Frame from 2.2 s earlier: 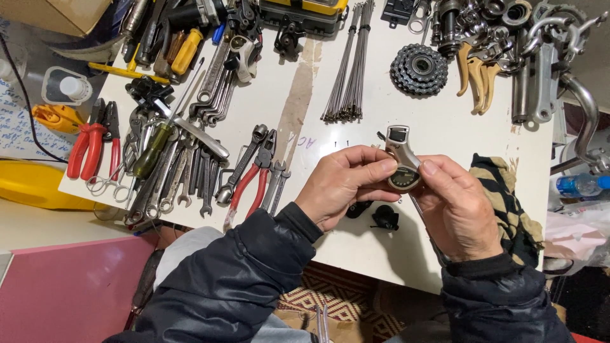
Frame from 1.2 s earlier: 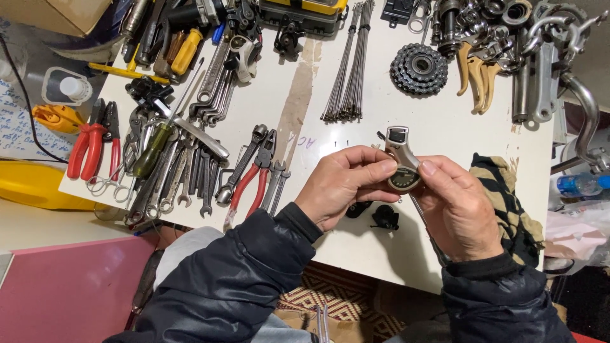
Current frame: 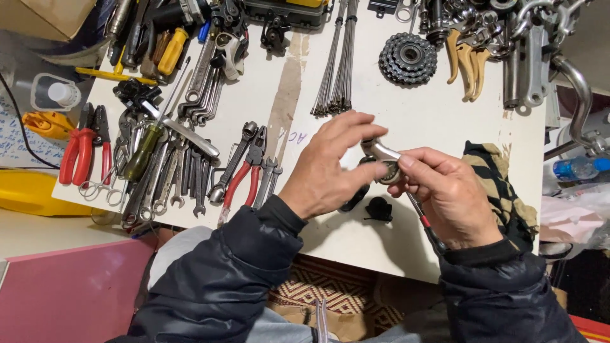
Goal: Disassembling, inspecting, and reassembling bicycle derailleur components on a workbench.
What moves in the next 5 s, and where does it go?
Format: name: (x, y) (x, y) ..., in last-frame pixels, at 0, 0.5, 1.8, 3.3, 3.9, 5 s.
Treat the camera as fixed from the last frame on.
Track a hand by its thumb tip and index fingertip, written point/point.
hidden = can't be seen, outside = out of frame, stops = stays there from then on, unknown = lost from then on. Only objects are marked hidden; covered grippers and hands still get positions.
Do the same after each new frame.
silver shifter housing with round dial: (383, 160) (390, 176) (348, 145) (348, 152) (344, 150) (331, 136)
left hand: (383, 167)/(384, 133) (404, 200)/(411, 151) (331, 118)/(358, 123) (334, 134)/(363, 141) (329, 133)/(359, 140) (317, 109)/(336, 119)
right hand: (402, 160)/(391, 164) (407, 154)/(394, 164) (401, 181)/(397, 174) (355, 173)/(357, 164) (345, 181)/(351, 170) (408, 194)/(400, 192)

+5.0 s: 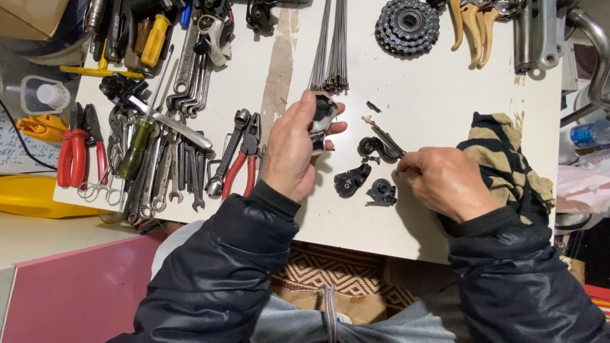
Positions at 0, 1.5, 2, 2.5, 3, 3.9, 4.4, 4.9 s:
silver shifter housing with round dial: (321, 119) (323, 175) hidden hidden hidden hidden hidden (301, 176)
black plate with toothed gear wheel: (381, 192) (381, 193) (387, 171) (383, 166) (382, 158) (371, 168) stops
left hand: (303, 91)/(326, 101) (322, 160)/(320, 156) (331, 143)/(323, 137) (375, 171)/(374, 156) (371, 157)/(371, 150) (363, 156)/(368, 154) stops
right hand: (410, 174)/(402, 173) (383, 213)/(385, 187) (395, 175)/(381, 163) (393, 169)/(382, 163) (403, 160)/(385, 155) (406, 178)/(403, 177) (401, 186)/(401, 179) (388, 175)/(399, 172)

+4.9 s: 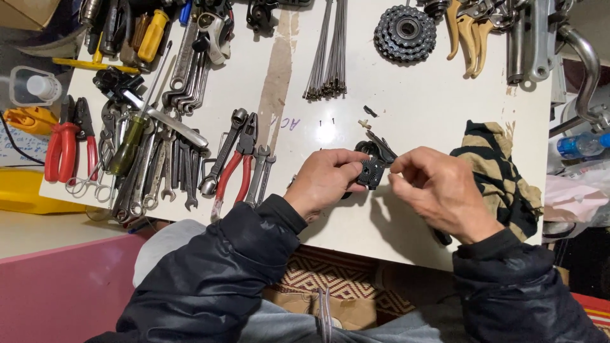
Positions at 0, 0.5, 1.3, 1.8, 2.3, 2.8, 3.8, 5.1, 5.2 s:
left hand: (358, 164)/(363, 156) (363, 171)/(367, 161) (366, 172)/(370, 161) (370, 173)/(371, 161) (368, 173)/(369, 160) (366, 173)/(369, 160) stops
right hand: (385, 180)/(395, 176) (367, 178)/(373, 177) (378, 176)/(370, 168) (381, 172)/(377, 161) (376, 172)/(384, 162) (378, 171)/(387, 161) (376, 166)/(379, 160) (373, 165)/(374, 162) (371, 165)/(374, 165)

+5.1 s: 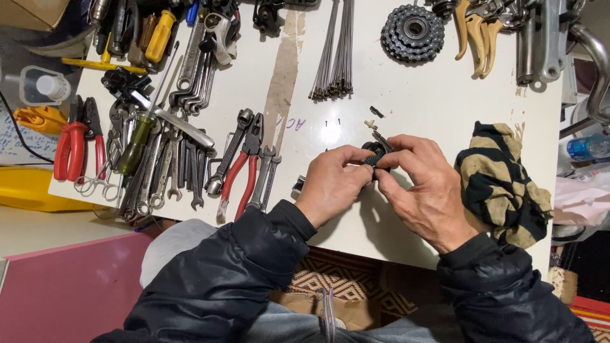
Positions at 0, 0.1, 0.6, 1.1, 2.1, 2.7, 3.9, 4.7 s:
right hand: (379, 166)/(380, 164) (378, 167)/(380, 166) (381, 163)/(384, 163) (380, 168)/(380, 164) (379, 170)/(382, 172) (385, 170)/(384, 168) (382, 169)/(387, 172) (382, 171)/(387, 177)

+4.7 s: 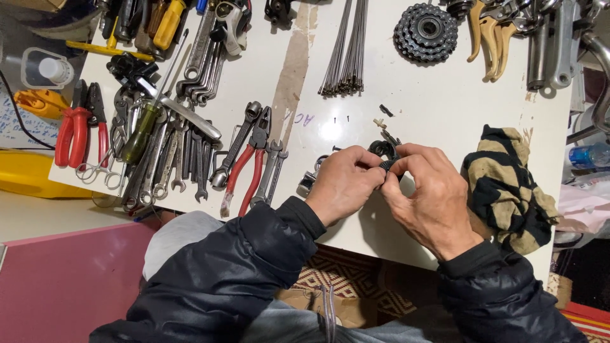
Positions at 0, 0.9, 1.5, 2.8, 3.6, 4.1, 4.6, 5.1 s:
silver shifter housing with round dial: (312, 176) (312, 176) (312, 176) (312, 176) (312, 176) (312, 176) (312, 176) (325, 174)
left hand: (382, 173)/(377, 162) (381, 171)/(378, 162) (383, 175)/(379, 164) (384, 171)/(387, 169) (387, 168)/(385, 163) (381, 154)/(379, 144) (337, 151)/(337, 141) (327, 191)/(307, 181)
right hand: (392, 170)/(397, 176) (392, 172)/(395, 175) (394, 171)/(398, 175) (396, 175)/(400, 163) (394, 171)/(395, 160) (390, 171)/(391, 146) (396, 181)/(400, 160) (398, 185)/(393, 166)

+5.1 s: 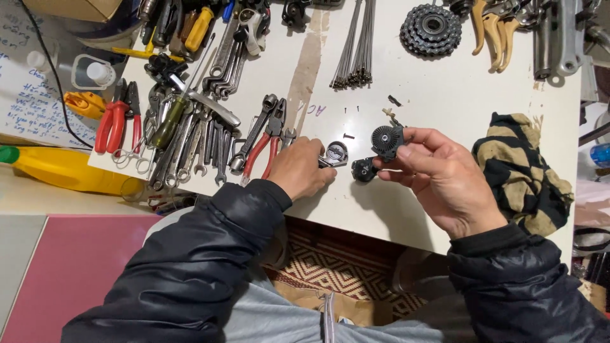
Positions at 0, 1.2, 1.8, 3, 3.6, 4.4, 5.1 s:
silver shifter housing with round dial: (334, 155) (360, 140) (366, 139) (362, 134) (363, 130) (368, 131) (377, 124)
black plate with toothed gear wheel: (386, 142) (386, 146) (387, 146) (383, 142) (376, 148) (376, 155) (395, 140)
left hand: (336, 171)/(317, 162) (363, 161)/(366, 140) (364, 138)/(372, 143) (365, 139)/(373, 131) (366, 147)/(354, 123) (367, 151)/(357, 121) (369, 135)/(363, 118)
right hand: (400, 149)/(396, 134) (401, 154)/(400, 140) (404, 154)/(402, 140) (400, 157)/(398, 149) (400, 149)/(385, 156) (395, 159)/(382, 151) (406, 151)/(400, 155)

